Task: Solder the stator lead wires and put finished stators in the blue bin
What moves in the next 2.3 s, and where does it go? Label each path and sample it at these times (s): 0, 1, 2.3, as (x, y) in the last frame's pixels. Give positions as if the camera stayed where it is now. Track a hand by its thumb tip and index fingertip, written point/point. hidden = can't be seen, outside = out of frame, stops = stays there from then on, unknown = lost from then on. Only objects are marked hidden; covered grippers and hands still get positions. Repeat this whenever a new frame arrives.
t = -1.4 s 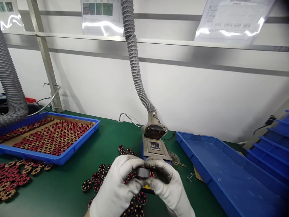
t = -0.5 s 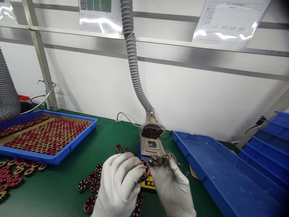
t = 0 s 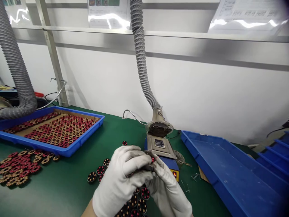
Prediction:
black stator with red windings: (150, 163) (151, 164) (139, 172)
left hand: (148, 171)/(152, 160) (149, 178)/(151, 161) (136, 158)/(140, 155)
right hand: (154, 163)/(150, 153) (158, 160)/(150, 154) (132, 176)/(145, 172)

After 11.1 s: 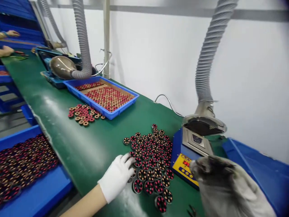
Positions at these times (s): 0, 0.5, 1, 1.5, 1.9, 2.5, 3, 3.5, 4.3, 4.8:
black stator with copper windings: (132, 157) (230, 162) (217, 161) (220, 165) (214, 157) (212, 153) (216, 157) (215, 158) (206, 155) (209, 156)
left hand: (131, 175)/(133, 173) (211, 163)/(226, 142) (209, 165)/(223, 158) (213, 163)/(221, 159) (200, 156)/(221, 151) (201, 153)/(214, 151) (214, 166)/(221, 153) (215, 169)/(220, 154) (190, 146)/(203, 140) (192, 144)/(204, 141)
right hand: (232, 172)/(222, 163) (247, 170)/(232, 153) (237, 163)/(222, 148) (248, 169)/(239, 163) (221, 159)/(215, 145) (218, 160)/(206, 144) (226, 157)/(212, 150) (223, 156)/(213, 153) (219, 162)/(205, 146) (227, 163)/(210, 147)

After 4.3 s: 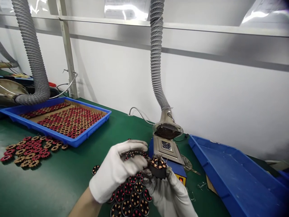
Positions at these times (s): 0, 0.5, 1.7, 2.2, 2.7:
black stator with copper windings: (158, 167) (159, 168) (157, 170) (161, 174) (153, 175)
left hand: (142, 163)/(149, 154) (142, 161)/(149, 155) (161, 170)/(160, 149) (156, 163)/(155, 155) (146, 154)/(146, 148)
right hand: (166, 171)/(159, 157) (170, 172)/(160, 158) (155, 178)/(164, 175) (155, 175)/(164, 178) (147, 176)/(158, 181)

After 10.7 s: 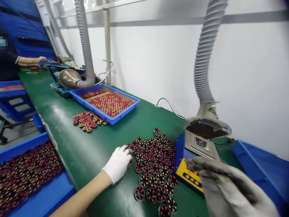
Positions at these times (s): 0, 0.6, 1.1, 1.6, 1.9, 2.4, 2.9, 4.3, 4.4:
black stator with red windings: (130, 162) (228, 167) (221, 174) (221, 170) (212, 157) (202, 154) (197, 154) (201, 157) (201, 158)
left hand: (130, 163)/(133, 162) (194, 161)/(232, 153) (205, 168)/(222, 168) (220, 178)/(214, 165) (199, 157)/(210, 151) (191, 143)/(195, 138) (188, 140)/(195, 146) (185, 153)/(199, 153) (184, 152)/(199, 155)
right hand: (210, 174)/(205, 165) (222, 166)/(228, 152) (243, 178)/(234, 177) (274, 176)/(260, 170) (228, 168)/(213, 147) (215, 160)/(199, 145) (209, 161)/(201, 148) (213, 160)/(202, 148) (211, 161)/(202, 149)

